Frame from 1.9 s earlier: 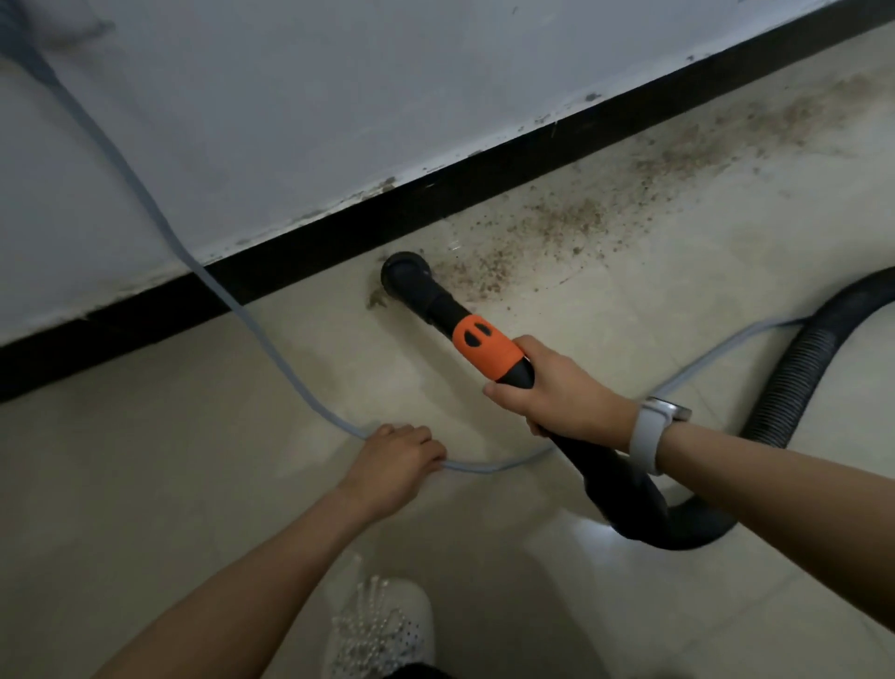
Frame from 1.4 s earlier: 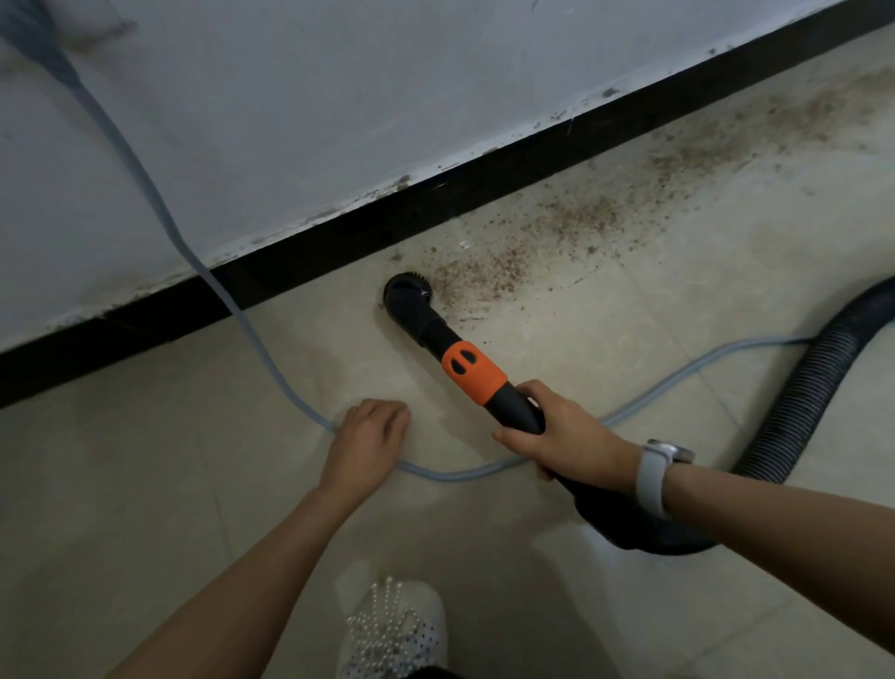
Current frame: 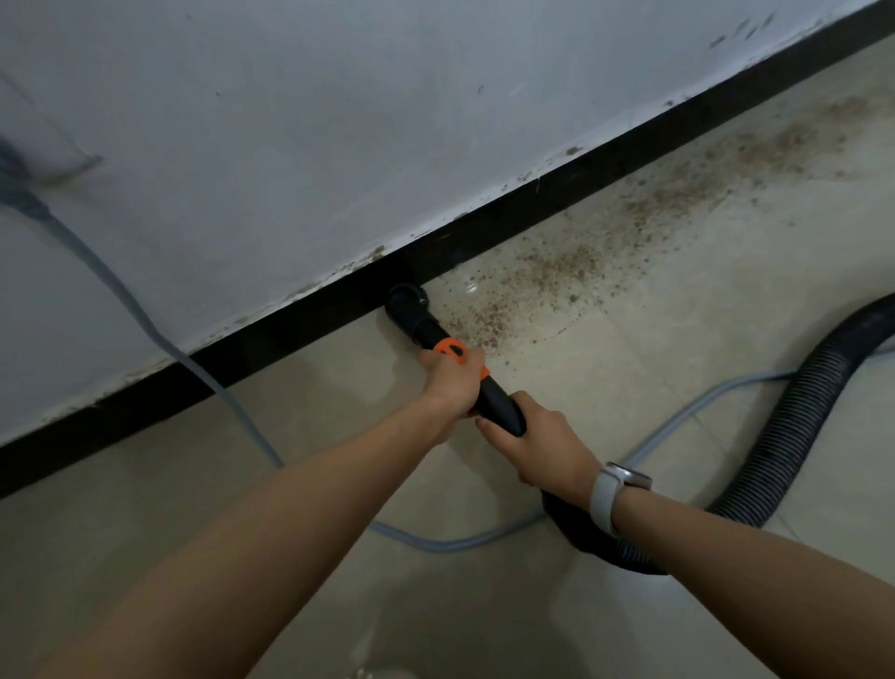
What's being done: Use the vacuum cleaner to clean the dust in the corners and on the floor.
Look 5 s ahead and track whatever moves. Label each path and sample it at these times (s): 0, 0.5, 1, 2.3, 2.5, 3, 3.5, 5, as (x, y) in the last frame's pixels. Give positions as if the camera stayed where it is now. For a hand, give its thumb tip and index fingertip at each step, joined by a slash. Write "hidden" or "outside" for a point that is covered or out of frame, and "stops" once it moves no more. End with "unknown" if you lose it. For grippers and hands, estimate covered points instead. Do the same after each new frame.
black vacuum hose wand with orange collar and round brush: (468, 370) (525, 341) (574, 302) (479, 429) (484, 410) (499, 461) (521, 503) (550, 346)
left hand: (473, 348)/(442, 354) (529, 316)/(500, 323) (587, 280)/(544, 280) (474, 405)/(434, 411) (482, 389)/(443, 392) (501, 435)/(449, 425) (524, 480)/(473, 463) (555, 330)/(523, 331)
right hand: (475, 419)/(498, 420) (540, 410)/(565, 405) (568, 373)/(597, 380) (518, 498)/(544, 484) (519, 480)/(546, 473) (532, 548)/(562, 544) (553, 606)/(587, 604) (564, 417)/(598, 426)

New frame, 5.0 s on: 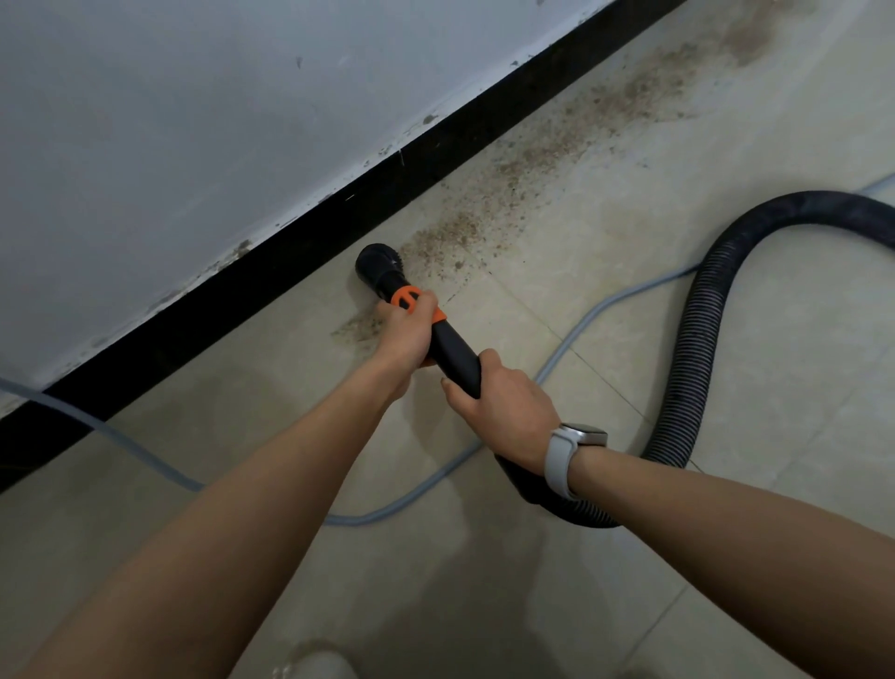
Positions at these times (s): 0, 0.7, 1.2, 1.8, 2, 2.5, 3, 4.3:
black vacuum hose wand with orange collar and round brush: (425, 312) (436, 293) (371, 405) (422, 351) (436, 329) (495, 284) (394, 397) (510, 307)
left hand: (429, 296)/(405, 303) (440, 279)/(427, 282) (370, 388)/(347, 384) (427, 338)/(403, 338) (442, 317)/(416, 318) (500, 266)/(469, 274) (392, 377)/(360, 378) (517, 294)/(489, 296)
right hand: (444, 376)/(477, 380) (459, 361)/(491, 356) (398, 482)/(436, 470) (438, 425)/(476, 425) (451, 400)/(488, 404) (498, 352)/(531, 361) (431, 477)/(465, 461) (511, 379)/(537, 388)

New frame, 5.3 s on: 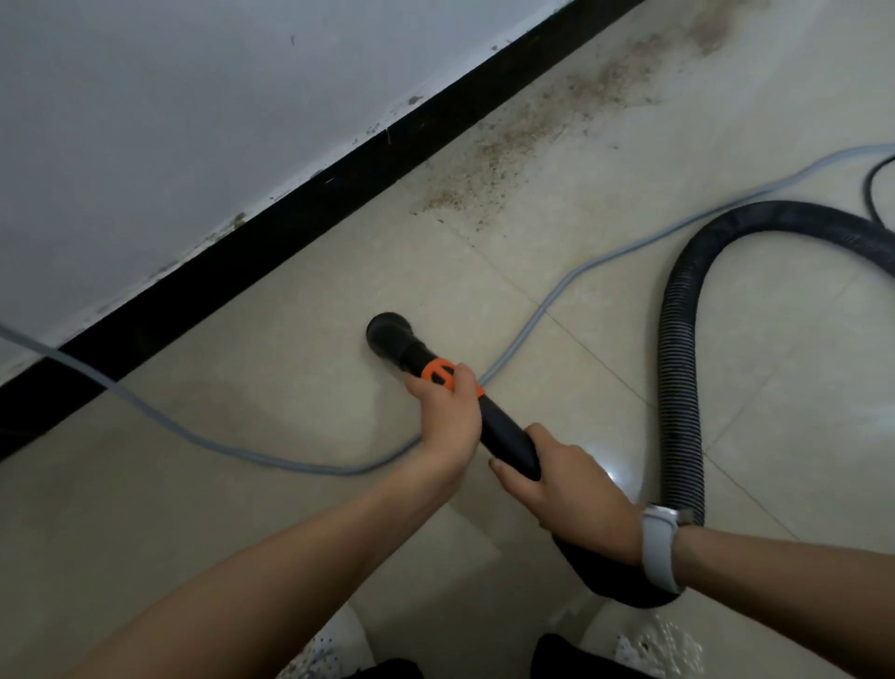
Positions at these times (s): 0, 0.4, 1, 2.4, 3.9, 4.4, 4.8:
black vacuum hose wand with orange collar and round brush: (457, 384) (554, 322) (468, 251) (530, 146) (517, 149) (527, 218) (507, 202)
left hand: (456, 369)/(419, 370) (558, 308)/(521, 310) (468, 233)/(454, 253) (543, 132)/(508, 160) (527, 144)/(499, 154) (537, 213)/(508, 224) (515, 196)/(489, 205)
right hand: (486, 460)/(521, 459) (558, 396)/(584, 408) (485, 305)/(513, 307) (580, 176)/(591, 164) (563, 195)/(586, 186) (576, 259)/(600, 245) (550, 245)/(572, 239)

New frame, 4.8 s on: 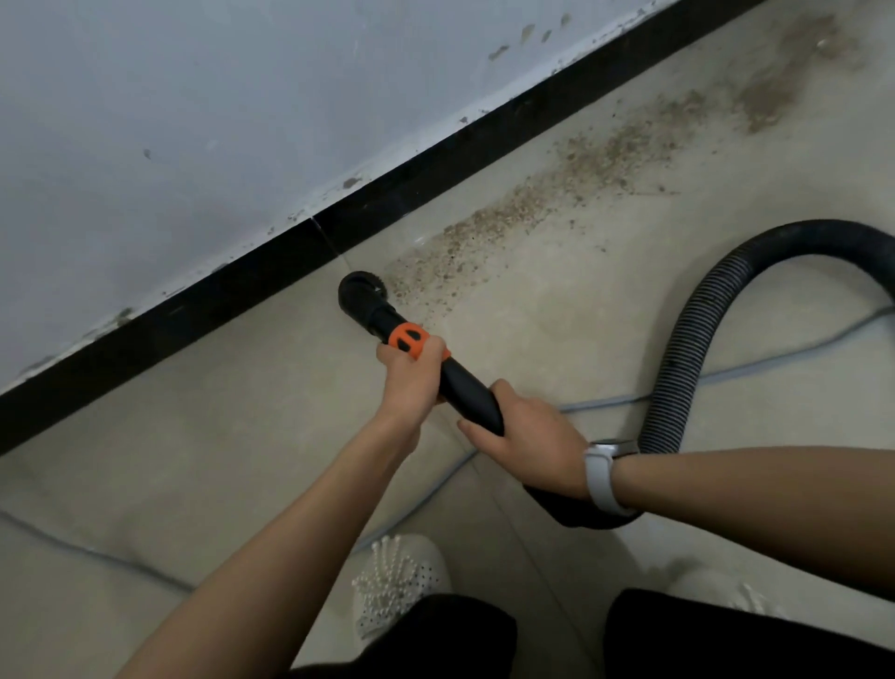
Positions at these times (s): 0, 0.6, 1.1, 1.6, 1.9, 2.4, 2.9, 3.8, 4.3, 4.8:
black vacuum hose wand with orange collar and round brush: (422, 349) (437, 366) (441, 377) (493, 374) (484, 371) (540, 388) (536, 377) (463, 307) (546, 338) (604, 309)
left hand: (436, 341)/(409, 339) (453, 353)/(428, 355) (461, 368)/(441, 355) (428, 423)/(375, 370) (424, 431)/(371, 372) (423, 429)/(371, 371) (422, 430)/(366, 373) (423, 429)/(366, 373) (458, 406)/(410, 355) (460, 403)/(412, 356)
right hand: (456, 421)/(490, 411) (477, 437)/(505, 424) (450, 418)/(471, 395) (508, 401)/(512, 357) (498, 391)/(507, 355) (544, 410)/(557, 373) (538, 401)/(555, 367) (463, 331)/(492, 314) (539, 365)/(572, 350) (593, 336)/(628, 329)

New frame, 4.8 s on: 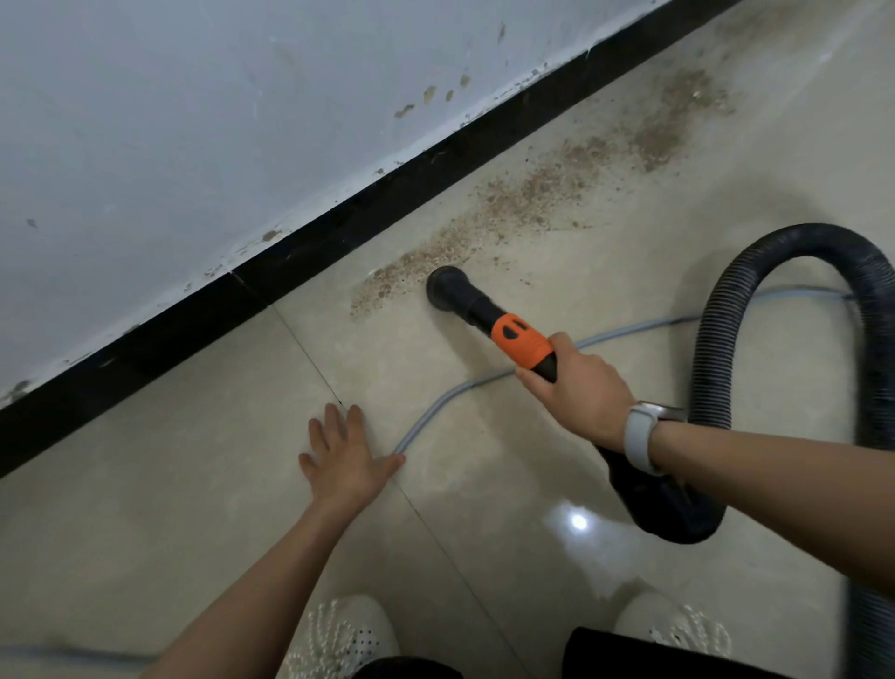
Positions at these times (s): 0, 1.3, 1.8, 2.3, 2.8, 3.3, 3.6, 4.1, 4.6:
black vacuum hose wand with orange collar and round brush: (523, 342) (444, 364) (407, 369) (464, 300) (492, 286) (484, 319) (530, 290) (570, 316) (642, 319)
left hand: (399, 447)/(348, 402) (398, 416)/(328, 366) (398, 417)/(326, 365) (399, 417)/(327, 366) (400, 419)/(329, 365) (397, 421)/(370, 344) (397, 421)/(369, 344) (415, 396)/(384, 354) (442, 385)/(424, 356)
right hand: (515, 369)/(547, 359) (443, 387)/(467, 365) (406, 393)/(431, 366) (457, 326)/(487, 315) (484, 310)/(515, 299) (481, 341)/(507, 324) (518, 314)/(547, 304) (560, 341)/(592, 335) (628, 341)/(658, 338)

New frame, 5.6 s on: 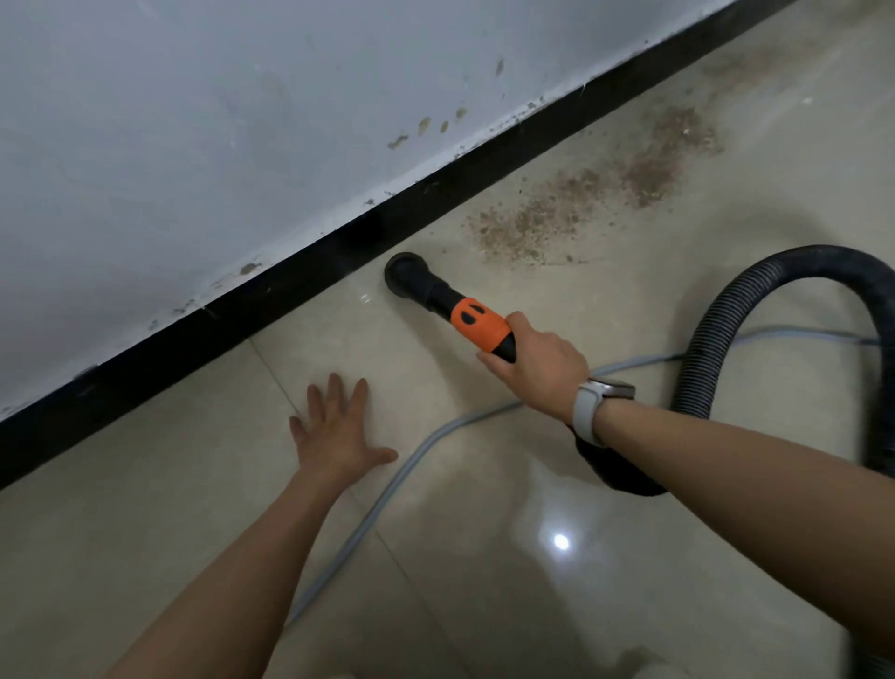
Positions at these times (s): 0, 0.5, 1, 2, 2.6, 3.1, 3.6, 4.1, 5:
black vacuum hose wand with orange collar and round brush: (481, 325) (413, 365) (483, 285) (584, 226) (646, 178) (582, 239) (545, 284) (594, 249) (659, 185)
left hand: (394, 447)/(355, 374) (374, 432)/(348, 364) (396, 319)/(385, 326) (569, 208)/(539, 218) (643, 160)/(621, 169) (569, 220)/(540, 220) (528, 269)/(508, 271) (579, 237)/(550, 242) (649, 171)/(634, 180)
right hand: (480, 350)/(508, 336) (418, 387)/(429, 352) (489, 303)/(506, 282) (621, 268)/(643, 264) (665, 222)/(684, 229) (624, 280)/(638, 281) (591, 329)/(614, 321) (633, 292)/(654, 297) (677, 224)/(691, 244)

